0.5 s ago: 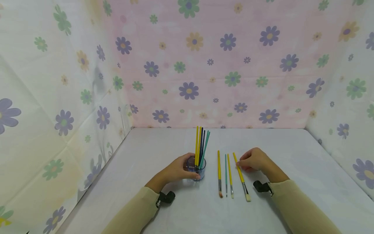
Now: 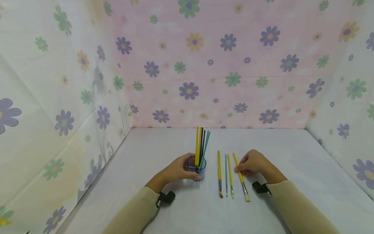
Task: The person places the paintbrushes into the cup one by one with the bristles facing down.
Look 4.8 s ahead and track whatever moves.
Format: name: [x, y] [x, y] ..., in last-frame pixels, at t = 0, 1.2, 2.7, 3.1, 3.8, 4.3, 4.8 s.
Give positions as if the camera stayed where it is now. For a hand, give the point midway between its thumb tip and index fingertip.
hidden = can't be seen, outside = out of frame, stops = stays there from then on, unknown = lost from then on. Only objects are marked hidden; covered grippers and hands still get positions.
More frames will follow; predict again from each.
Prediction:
wide yellow paintbrush with pale bristles: [241, 175] [242, 169] [231, 149] [228, 144] [222, 137] [213, 141] [209, 145]
right hand: [234, 169] [235, 159] [226, 141] [224, 137] [218, 133] [210, 137] [206, 141]

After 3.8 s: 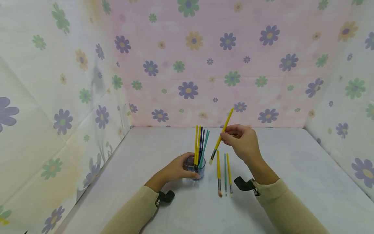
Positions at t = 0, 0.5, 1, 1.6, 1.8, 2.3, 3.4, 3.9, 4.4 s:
wide yellow paintbrush with pale bristles: [221, 136] [212, 140] [208, 145] [204, 150] stops
right hand: [218, 132] [210, 137] [206, 140] [201, 148] [201, 149] [202, 149] [216, 143] [223, 149] [225, 155]

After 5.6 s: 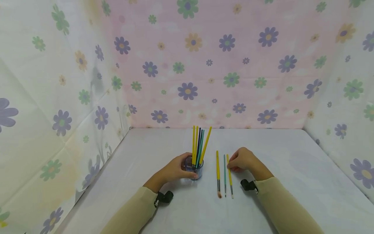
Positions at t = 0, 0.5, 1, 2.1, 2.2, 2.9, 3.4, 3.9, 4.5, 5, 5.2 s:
thin yellow paintbrush: [230, 176] [232, 176] [234, 176] [233, 164] [232, 163] [228, 148] [226, 141] [220, 139] [213, 143] [207, 148] [205, 151]
right hand: [225, 164] [226, 165] [227, 166] [227, 150] [226, 149] [226, 138] [224, 133] [219, 133] [213, 137] [207, 141] [205, 144]

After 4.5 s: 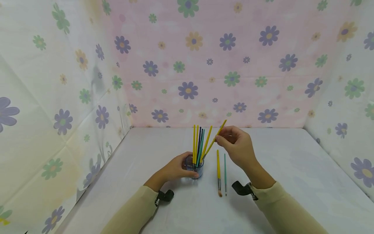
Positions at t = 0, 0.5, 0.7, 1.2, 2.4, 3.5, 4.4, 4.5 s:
thin yellow paintbrush: [213, 142] [208, 147] [206, 150] stops
right hand: [213, 136] [208, 140] [205, 143] [203, 147] [215, 150] [221, 164] stops

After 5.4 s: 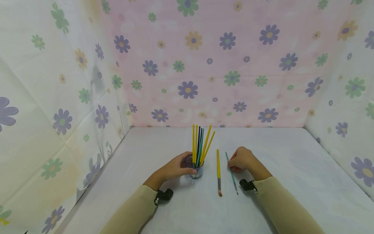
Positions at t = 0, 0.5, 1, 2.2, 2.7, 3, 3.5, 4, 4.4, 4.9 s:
thin teal paintbrush: [231, 173] [232, 170] [231, 165] [227, 144] [226, 138] [223, 138] [215, 142] [210, 149] [206, 153] [205, 153]
right hand: [226, 164] [226, 161] [226, 155] [225, 139] [225, 134] [222, 133] [215, 138] [208, 144] [204, 149] [204, 151]

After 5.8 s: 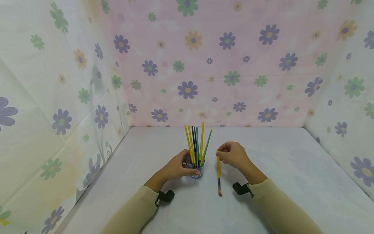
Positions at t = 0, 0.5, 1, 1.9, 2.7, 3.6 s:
yellow paintbrush with brown bristles: [219, 173] [219, 173] [219, 173] [222, 173] [225, 173] [225, 162]
right hand: [213, 152] [216, 157] [216, 165] [217, 167] [219, 168] [220, 157]

